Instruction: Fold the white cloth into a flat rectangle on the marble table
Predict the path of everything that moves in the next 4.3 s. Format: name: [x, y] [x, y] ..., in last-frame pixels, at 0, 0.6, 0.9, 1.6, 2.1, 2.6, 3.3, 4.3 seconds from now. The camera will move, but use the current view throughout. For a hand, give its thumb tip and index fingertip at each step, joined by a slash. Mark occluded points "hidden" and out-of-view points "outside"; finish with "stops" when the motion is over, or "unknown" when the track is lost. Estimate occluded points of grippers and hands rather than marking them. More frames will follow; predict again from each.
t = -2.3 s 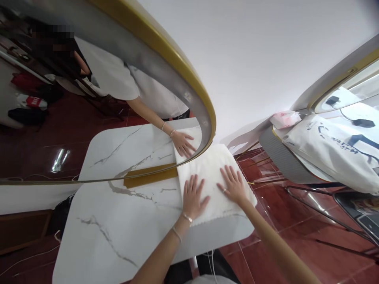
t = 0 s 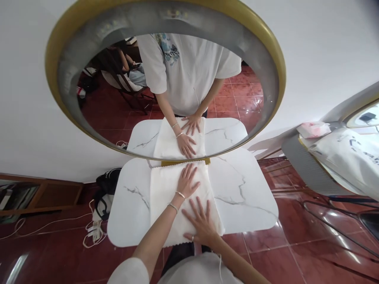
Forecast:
white cloth: [184, 201] [182, 202] [169, 203] [150, 196] [156, 179] [151, 180] [152, 210] [172, 205]
left hand: [199, 182]/[197, 168] [200, 185]/[199, 170] [186, 184]/[185, 170] [158, 178]/[155, 167] [156, 163]/[155, 156] [147, 172]/[141, 163] [146, 213]/[141, 199] [163, 209]/[160, 196]
right hand: [184, 237]/[183, 211] [177, 236]/[178, 212] [166, 237]/[166, 212] [159, 182]/[160, 170] [161, 164]/[163, 160] [159, 167]/[157, 159] [151, 217]/[148, 202] [166, 231]/[163, 212]

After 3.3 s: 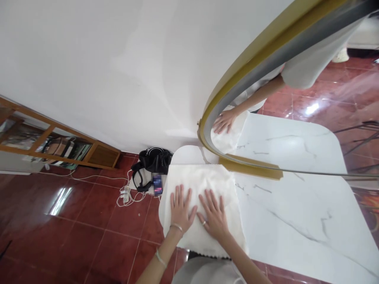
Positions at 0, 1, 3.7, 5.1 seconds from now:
white cloth: [203, 205] [227, 207] hidden [276, 134]
left hand: [194, 204]/[191, 188] [213, 207]/[213, 192] unknown
right hand: [201, 211]/[200, 195] [216, 232]/[217, 212] unknown

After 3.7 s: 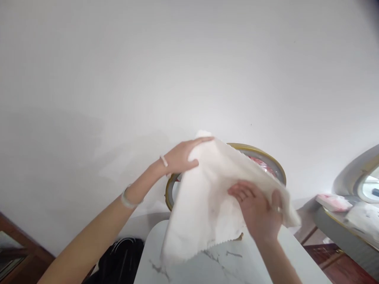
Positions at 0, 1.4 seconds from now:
white cloth: [219, 193] [200, 194]
left hand: [197, 160]/[214, 139] [173, 184]/[170, 173]
right hand: [263, 191]/[241, 180] [203, 193]/[203, 184]

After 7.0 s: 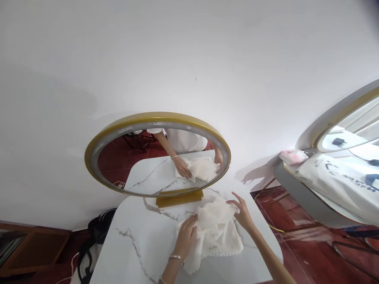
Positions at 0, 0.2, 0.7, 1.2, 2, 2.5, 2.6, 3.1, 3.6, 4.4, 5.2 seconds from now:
white cloth: [212, 230] [211, 235] [232, 253] [239, 256] [246, 268] [255, 263] [252, 259] [238, 210] [259, 277] [225, 230] [230, 224]
left hand: [195, 226]/[199, 216] [190, 225]/[192, 213] [247, 255]/[238, 228] [226, 237]/[241, 231] [242, 241]/[243, 245] [231, 260]/[227, 259] [219, 254]/[214, 251] [194, 212]/[191, 217] [189, 270]/[184, 283] [211, 203]/[208, 192] [222, 239]/[222, 221]
right hand: [235, 214]/[228, 202] [237, 212]/[229, 205] [253, 228]/[247, 220] [264, 240]/[251, 231] [259, 239]/[252, 236] [269, 233]/[263, 231] [274, 224]/[267, 222] [297, 186]/[293, 182] [352, 258]/[346, 244] [220, 205]/[219, 194] [238, 232]/[237, 215]

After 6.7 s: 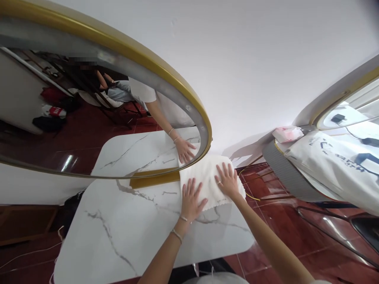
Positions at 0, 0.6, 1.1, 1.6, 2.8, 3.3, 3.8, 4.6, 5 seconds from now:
white cloth: [211, 181] [205, 216] [193, 214] [174, 216] [168, 224] [114, 239] [117, 215] [118, 221] [114, 211]
left hand: [205, 198]/[202, 183] [192, 216]/[192, 201] [175, 191]/[170, 179] [177, 194]/[176, 181] [179, 210]/[176, 192] [123, 215]/[126, 200] [121, 197]/[121, 184] [115, 207]/[111, 194] [113, 194]/[111, 184]
right hand: [216, 176]/[217, 166] [210, 221]/[213, 204] [197, 241]/[194, 218] [176, 247]/[173, 223] [176, 268]/[163, 256] [121, 269]/[111, 253] [126, 202]/[128, 189] [120, 206]/[118, 193] [117, 198]/[115, 186]

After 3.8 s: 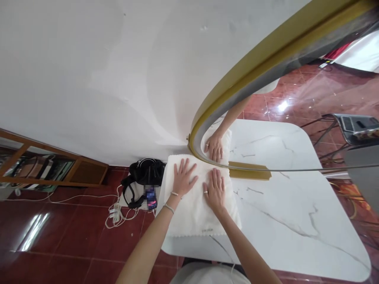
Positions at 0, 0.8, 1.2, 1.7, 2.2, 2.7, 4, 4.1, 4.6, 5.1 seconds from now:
white cloth: [198, 193] [200, 200] [192, 188] [196, 224] [235, 223] [196, 219] outside hidden hidden [352, 122]
left hand: [197, 177]/[197, 164] [191, 185]/[187, 171] [188, 172]/[185, 161] [183, 233]/[179, 217] [231, 224]/[232, 205] [185, 211]/[185, 198] outside unknown
right hand: [205, 184]/[212, 171] [198, 186]/[197, 173] [194, 177]/[194, 165] [190, 250]/[186, 226] [228, 236]/[235, 221] [191, 228]/[190, 209] unknown

